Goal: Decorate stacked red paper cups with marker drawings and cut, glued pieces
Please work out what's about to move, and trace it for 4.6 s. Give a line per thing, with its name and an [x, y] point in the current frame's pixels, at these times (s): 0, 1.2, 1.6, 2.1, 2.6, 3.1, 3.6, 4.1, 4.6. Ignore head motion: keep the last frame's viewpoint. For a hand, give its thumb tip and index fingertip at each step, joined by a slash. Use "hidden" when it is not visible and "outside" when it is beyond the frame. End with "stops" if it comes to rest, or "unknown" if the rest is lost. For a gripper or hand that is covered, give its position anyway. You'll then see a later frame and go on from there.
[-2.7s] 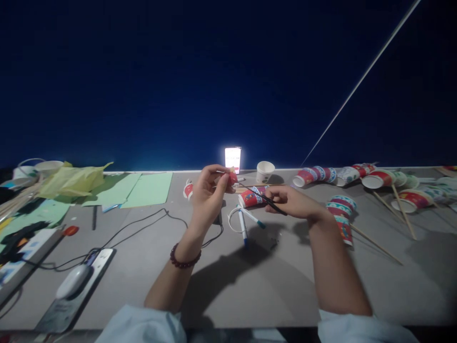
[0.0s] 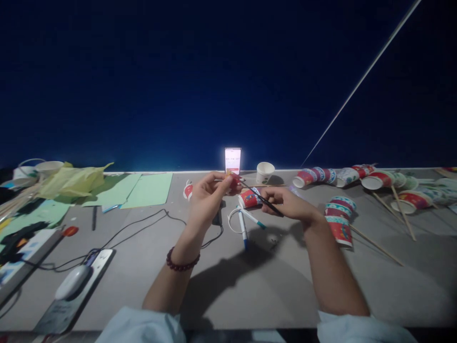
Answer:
black-handled scissors: [258, 196] [255, 196] [251, 194] [250, 193] [248, 193] [257, 179] [265, 177] [269, 174] [257, 182]
small red paper cup cutout: [233, 179] [234, 179] [230, 176] [229, 175] [229, 176] [231, 176] [245, 184] [247, 182] [224, 171]
left hand: [234, 177]/[232, 180] [234, 177]/[232, 182] [231, 174]/[229, 181] [230, 174]/[228, 180] [230, 174]/[228, 180] [237, 177]/[237, 176] [251, 189]/[245, 193] [250, 185]/[248, 183] [225, 172]/[222, 178]
right hand: [257, 208]/[268, 206] [254, 208]/[265, 208] [247, 208]/[248, 206] [246, 210]/[250, 206] [244, 208]/[248, 206] [250, 193]/[257, 193] [251, 192]/[260, 187] [252, 187]/[259, 186] [254, 197]/[260, 196]

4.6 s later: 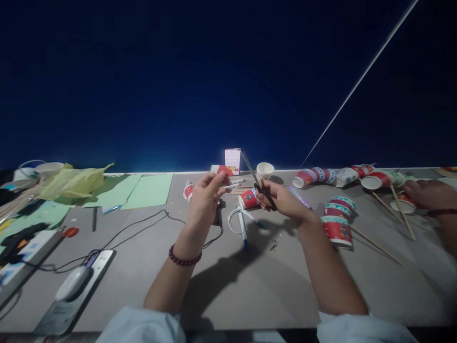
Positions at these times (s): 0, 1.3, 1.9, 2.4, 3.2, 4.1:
black-handled scissors: [256, 182] [250, 191] stops
left hand: [224, 172]/[222, 179] [233, 177]/[227, 181] stops
right hand: [253, 197]/[260, 196] [248, 203]/[248, 203] stops

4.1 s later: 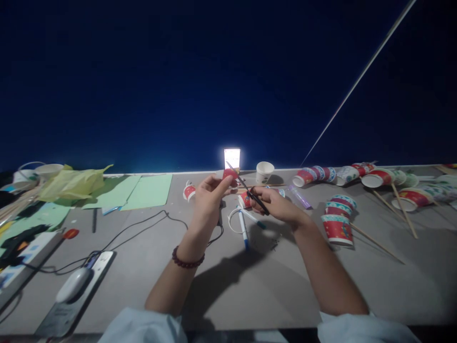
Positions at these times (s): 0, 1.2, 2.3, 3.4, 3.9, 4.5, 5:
small red paper cup cutout: [230, 174] [236, 183] stops
right hand: [245, 200]/[248, 204] [248, 205]/[245, 204] [244, 207]/[246, 203] [244, 207]/[248, 203] [243, 208]/[250, 204] [239, 208]/[247, 202] [238, 204]/[244, 200]

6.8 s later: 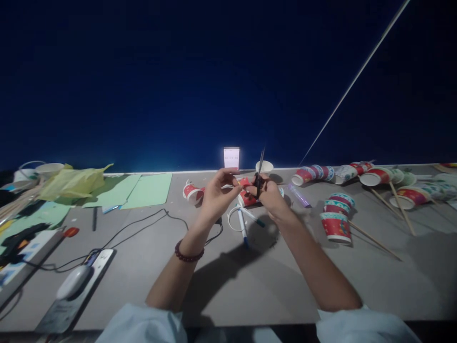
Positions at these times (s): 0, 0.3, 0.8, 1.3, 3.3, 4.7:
black-handled scissors: [258, 175] [262, 173] [270, 202] [290, 236] [278, 219] [278, 219]
small red paper cup cutout: [243, 183] [243, 179] [253, 200] hidden [252, 232] [252, 232]
white marker with blue cap: [243, 228] [243, 228] [243, 228] [243, 228] [235, 221] hidden
left hand: [243, 186]/[238, 173] [242, 183]/[235, 170] [253, 205]/[253, 191] [259, 256]/[268, 252] [234, 230]/[233, 222] [250, 291]/[243, 293]
right hand: [244, 186]/[253, 181] [243, 185]/[252, 182] [264, 206]/[270, 208] [289, 238]/[299, 246] unknown

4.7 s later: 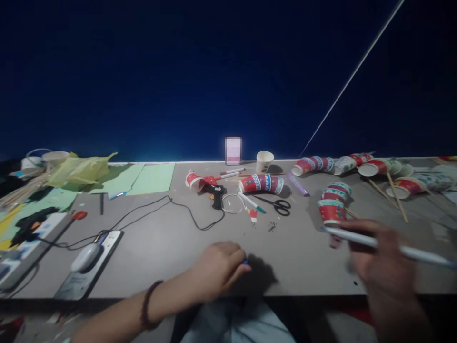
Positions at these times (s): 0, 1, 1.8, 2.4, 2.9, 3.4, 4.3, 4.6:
left hand: [250, 264]/[244, 266] [260, 238]/[256, 232] stops

